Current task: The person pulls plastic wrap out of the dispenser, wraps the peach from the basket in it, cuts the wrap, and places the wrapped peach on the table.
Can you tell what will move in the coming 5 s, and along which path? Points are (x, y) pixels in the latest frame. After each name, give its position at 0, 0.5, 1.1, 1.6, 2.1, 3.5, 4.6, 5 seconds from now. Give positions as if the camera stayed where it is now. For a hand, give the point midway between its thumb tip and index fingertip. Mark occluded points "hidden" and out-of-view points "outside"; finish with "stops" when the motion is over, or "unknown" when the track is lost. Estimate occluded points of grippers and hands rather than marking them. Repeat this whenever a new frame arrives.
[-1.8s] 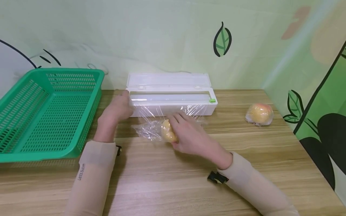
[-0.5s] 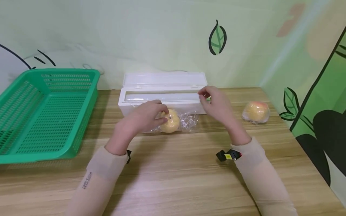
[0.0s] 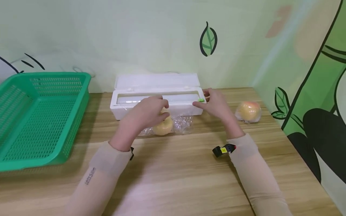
left hand: (167, 112) (185, 104) (198, 99) (197, 101) (196, 99) (158, 99) (123, 104) (129, 105)

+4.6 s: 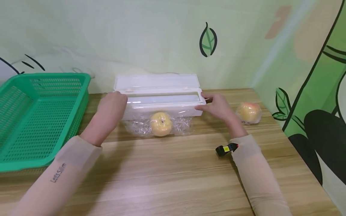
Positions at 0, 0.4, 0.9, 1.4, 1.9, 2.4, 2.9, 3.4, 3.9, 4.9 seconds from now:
yellow-red peach: (161, 124) (161, 124) (162, 123) (161, 124) (163, 131) (164, 134) (163, 131) (160, 127) (162, 123) (160, 112)
clear plastic wrap sheet: (172, 125) (172, 125) (174, 124) (173, 124) (170, 127) (155, 139) (153, 134) (153, 129) (160, 120) (160, 110)
left hand: (122, 105) (128, 106) (163, 124) (161, 123) (163, 125) (162, 122) (156, 119) (153, 118) (157, 119) (159, 109)
right hand: (194, 101) (194, 101) (194, 102) (195, 100) (172, 122) (166, 130) (165, 131) (162, 126) (164, 125) (163, 112)

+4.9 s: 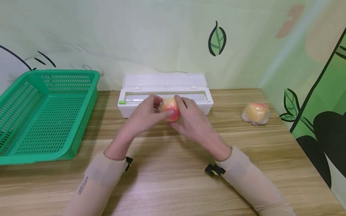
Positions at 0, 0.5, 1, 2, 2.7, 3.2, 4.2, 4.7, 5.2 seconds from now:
yellow-red peach: (170, 110) (169, 107) (168, 108) (161, 97) (166, 98) (168, 99) (172, 100) (173, 101) (175, 103)
clear plastic wrap sheet: (170, 108) (168, 105) (168, 106) (168, 96) (168, 98) (170, 99) (173, 99) (173, 100) (175, 102)
left hand: (167, 107) (166, 105) (171, 107) (160, 91) (165, 93) (167, 95) (170, 97) stops
right hand: (170, 111) (169, 109) (168, 110) (168, 107) (175, 101) (179, 101) (174, 101) (173, 103) (175, 105)

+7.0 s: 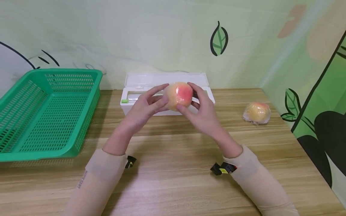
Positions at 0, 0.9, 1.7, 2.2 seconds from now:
yellow-red peach: (179, 97) (185, 98) (185, 101) (195, 113)
clear plastic wrap sheet: (178, 97) (184, 97) (184, 100) (193, 113)
left hand: (168, 92) (173, 95) (173, 98) (171, 110)
right hand: (178, 96) (182, 96) (183, 100) (191, 110)

